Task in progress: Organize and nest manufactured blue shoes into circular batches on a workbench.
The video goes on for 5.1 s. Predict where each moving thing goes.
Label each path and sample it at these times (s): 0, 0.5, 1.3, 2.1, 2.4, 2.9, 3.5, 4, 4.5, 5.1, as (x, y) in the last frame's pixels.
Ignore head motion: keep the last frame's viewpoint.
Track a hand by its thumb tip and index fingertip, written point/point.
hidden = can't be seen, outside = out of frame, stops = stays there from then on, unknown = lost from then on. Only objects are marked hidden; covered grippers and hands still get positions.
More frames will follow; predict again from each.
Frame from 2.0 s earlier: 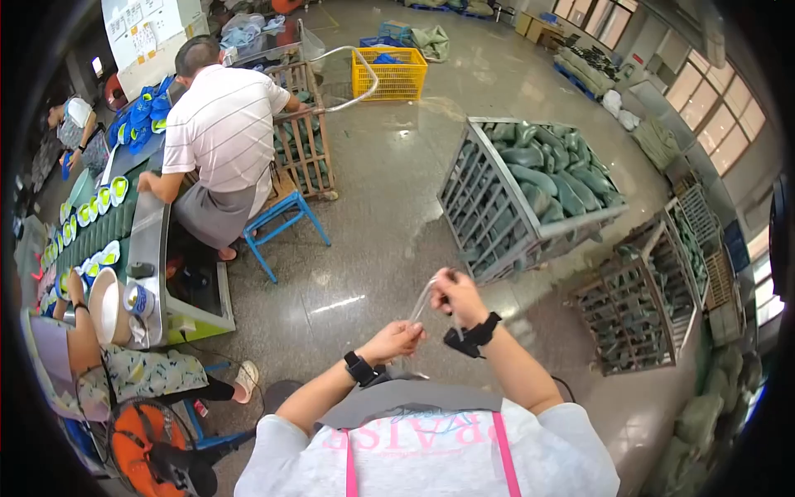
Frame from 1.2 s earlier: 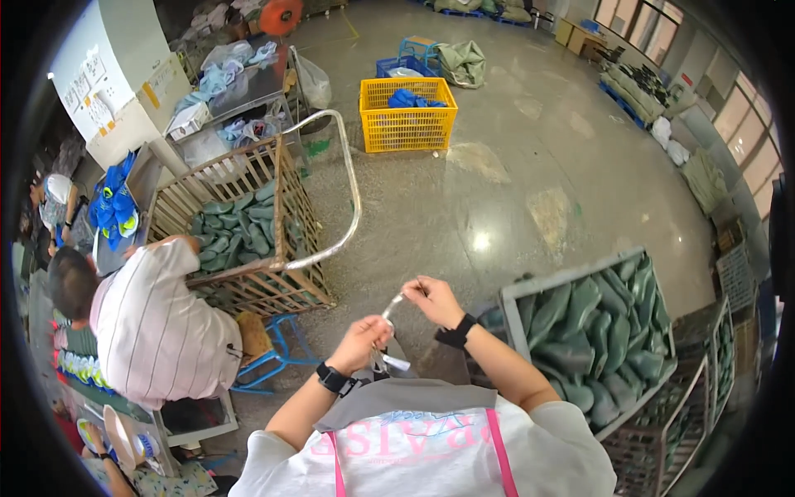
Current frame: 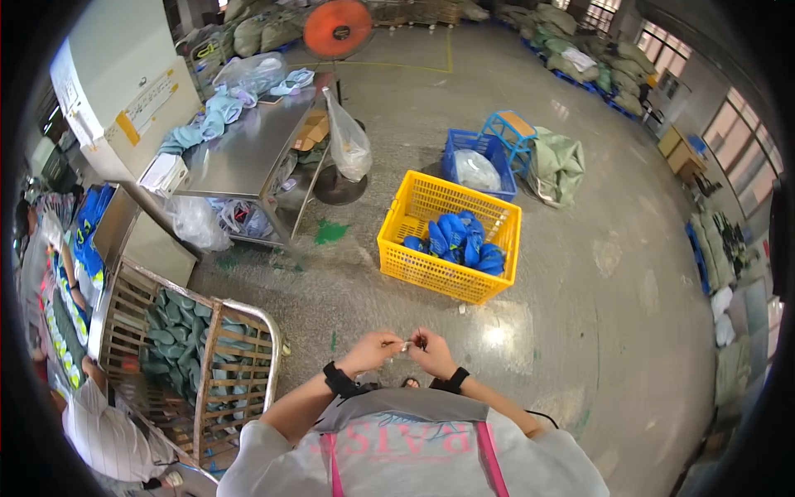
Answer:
strung bundle of blue shoe uppers: (455, 235) (455, 235) (455, 235) (455, 235) (451, 235) (449, 224) (453, 205) (380, 74) (248, 63) (230, 137)
black thread snips: (420, 340) hidden hidden hidden hidden hidden (502, 188) (430, 92) outside (264, 118)
loose white string: (405, 345) (390, 223) (359, 148) hidden hidden hidden hidden hidden hidden hidden
left hand: (401, 346)/(401, 344) (381, 223)/(383, 230) (352, 131)/(352, 131) (341, 233)/(343, 235) (336, 254)/(335, 255) (357, 250)/(356, 253) (364, 234)/(364, 233) (353, 151)/(354, 152) (230, 105)/(212, 99) (273, 152)/(273, 144)
right hand: (409, 347)/(412, 345) (395, 217)/(400, 217) (436, 263)/(433, 272) (446, 244)/(455, 236) (439, 252)/(438, 258) (454, 223)/(462, 214) (493, 189)/(498, 189) (369, 17)/(372, 18) (319, 3)/(319, 1) (264, 122)/(258, 115)

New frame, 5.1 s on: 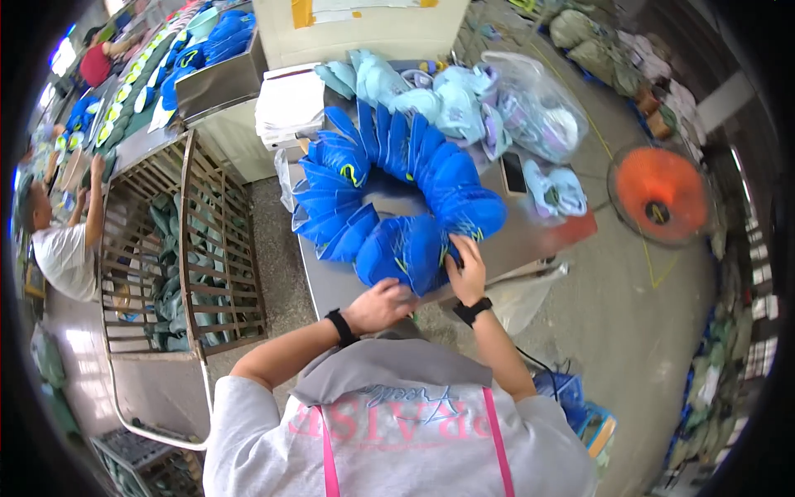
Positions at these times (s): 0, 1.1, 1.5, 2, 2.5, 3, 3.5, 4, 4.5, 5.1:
strung bundle of blue shoe uppers: (397, 199) (378, 203) (394, 211) (391, 205) (387, 195) (377, 188) stops
brown cardboard tag: hidden hidden hidden hidden hidden (314, 148) (320, 141) (327, 139) (330, 142) (337, 140)
black thread snips: (455, 255) (403, 166) (386, 139) (380, 160) (374, 181) (364, 141) (349, 148) stops
left hand: (402, 314)/(415, 305) (367, 243)/(354, 216) (320, 145)/(326, 124) (330, 162)/(330, 158) (327, 134)/(331, 124) (320, 135)/(323, 136) (324, 130)/(314, 140) (334, 125)/(327, 130) (334, 129)/(328, 137) (339, 128)/(330, 137)
right hand: (448, 258)/(455, 236) (343, 131)/(339, 134) (388, 138)/(383, 137) (348, 151)/(341, 146) (376, 191)/(361, 173) (361, 148)/(357, 141) (342, 155)/(348, 162) (339, 152)/(345, 160) stops

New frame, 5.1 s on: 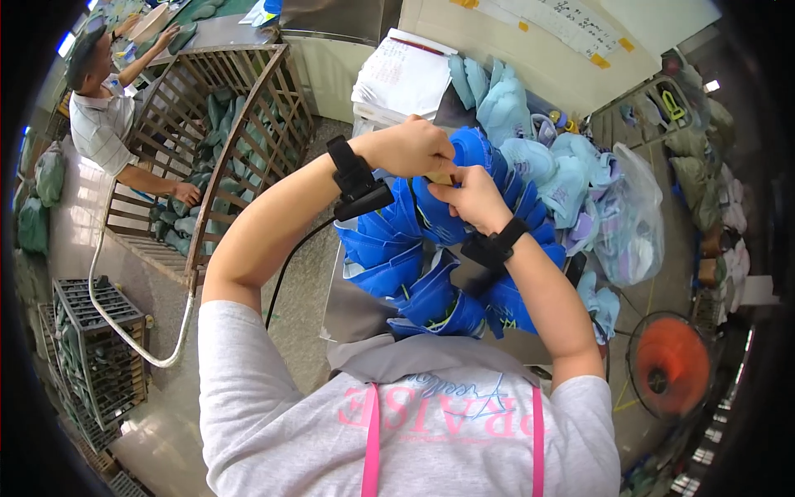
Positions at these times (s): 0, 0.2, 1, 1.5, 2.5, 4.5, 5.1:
brown cardboard tag: (440, 176) (442, 176) (451, 174) (456, 172) (451, 178) (412, 134) (503, 345)
black thread snips: (452, 184) hidden hidden hidden hidden (526, 224) (531, 351)
left hand: (451, 170)/(434, 170) (452, 180)/(439, 174) (459, 191)/(444, 181) (437, 182)/(444, 168) (432, 178)/(429, 167) (401, 137)/(404, 134) (508, 338)/(525, 325)
right hand: (431, 188)/(437, 195) (428, 188)/(438, 197) (429, 191)/(438, 200) (437, 195)/(438, 194) (433, 195)/(432, 186) (511, 223)/(502, 223) (520, 342)/(519, 335)

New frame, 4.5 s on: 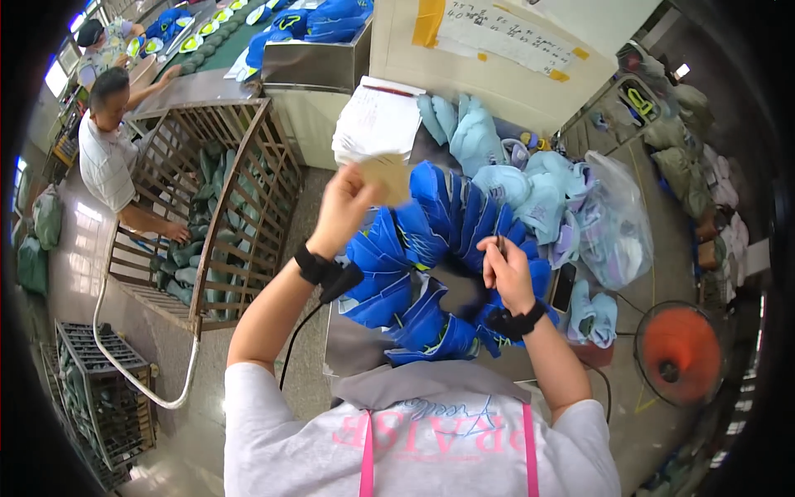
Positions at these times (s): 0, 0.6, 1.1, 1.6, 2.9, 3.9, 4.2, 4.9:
strung bundle of blue shoe uppers: (441, 261) (441, 261) (441, 261) (441, 261) (438, 286) (436, 280) (455, 293) (452, 297)
brown cardboard tag: (385, 179) (497, 362) (588, 358) (499, 411) hidden hidden hidden hidden
black thread snips: (501, 246) (527, 364) (590, 375) hidden hidden hidden hidden hidden
left hand: (375, 183)/(378, 180) (499, 353)/(513, 338) outside outside (420, 329)/(428, 315) (398, 265)/(398, 250) (432, 236)/(432, 230) (480, 252)/(470, 251)
right hand: (486, 247)/(478, 249) (514, 357)/(513, 351) (582, 369)/(584, 368) (501, 416)/(504, 412) (487, 321)/(485, 317) (498, 252)/(495, 251) (534, 291)/(532, 289) (497, 262)/(499, 263)

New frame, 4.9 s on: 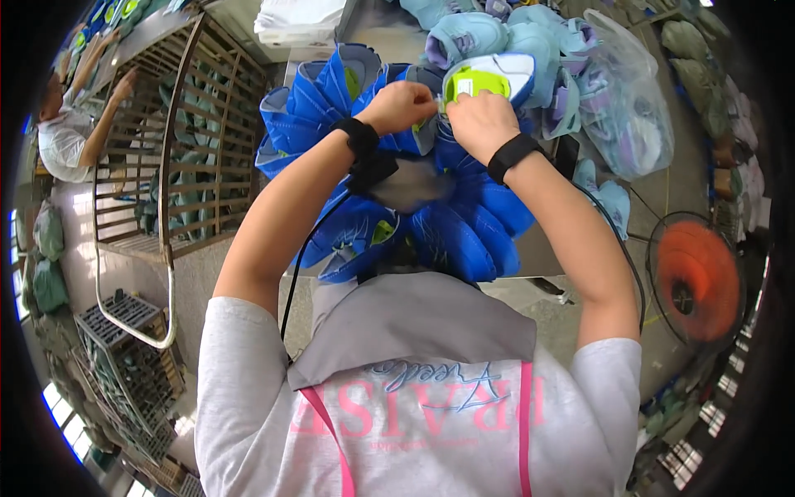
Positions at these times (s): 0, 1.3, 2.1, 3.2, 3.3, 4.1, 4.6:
strung bundle of blue shoe uppers: (404, 168) (403, 153) (400, 148) (420, 169) (420, 169) (495, 168) (515, 159)
black thread snips: hidden (422, 101) (430, 102) (613, 144) (610, 148) hidden hidden
left hand: (437, 109)/(425, 110) (427, 87)/(419, 88) (434, 85)/(425, 87) (467, 159)/(478, 115) (454, 182)/(467, 132) (288, 239)/(284, 226) (313, 248)/(267, 192)
right hand: (460, 120)/(464, 123) (425, 110)/(436, 117) (429, 113)/(439, 113) (606, 132)/(623, 119) (602, 144)/(623, 128) (429, 273)/(418, 270) (394, 101)/(426, 67)

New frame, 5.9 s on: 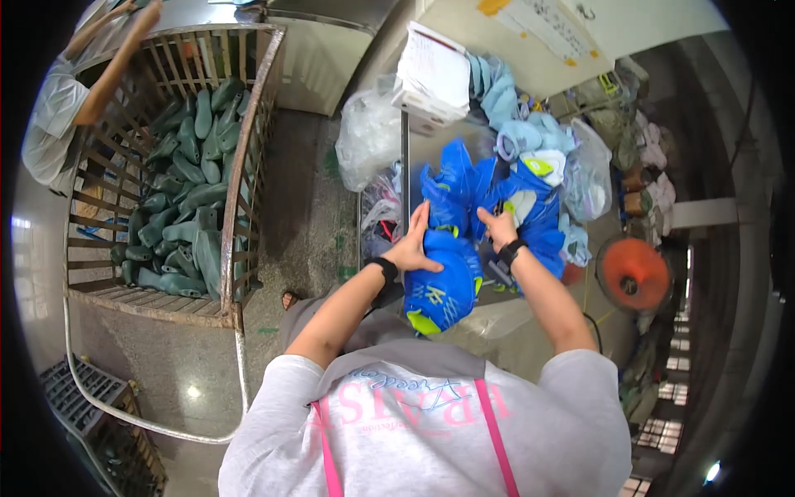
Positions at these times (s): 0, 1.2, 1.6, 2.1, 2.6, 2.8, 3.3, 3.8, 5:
strung bundle of blue shoe uppers: (537, 217) (537, 217) (537, 217) (537, 217) (537, 217) (537, 217) (537, 217) (533, 234) (261, 207)
loose stack of blue shoe uppers: (450, 230) outside outside outside outside stops
black thread snips: (498, 211) outside outside outside outside outside hidden hidden (512, 188)
left hand: (440, 270)/(425, 200) (221, 46)/(181, 26) outside outside outside (311, 1)/outside (456, 85)/(467, 81) (552, 187)/(562, 178) (89, 324)/(125, 350)
right hand: (478, 207)/(484, 210) outside outside outside outside outside (437, 178)/(431, 180) (474, 290)/(472, 297) (522, 172)/(495, 202)

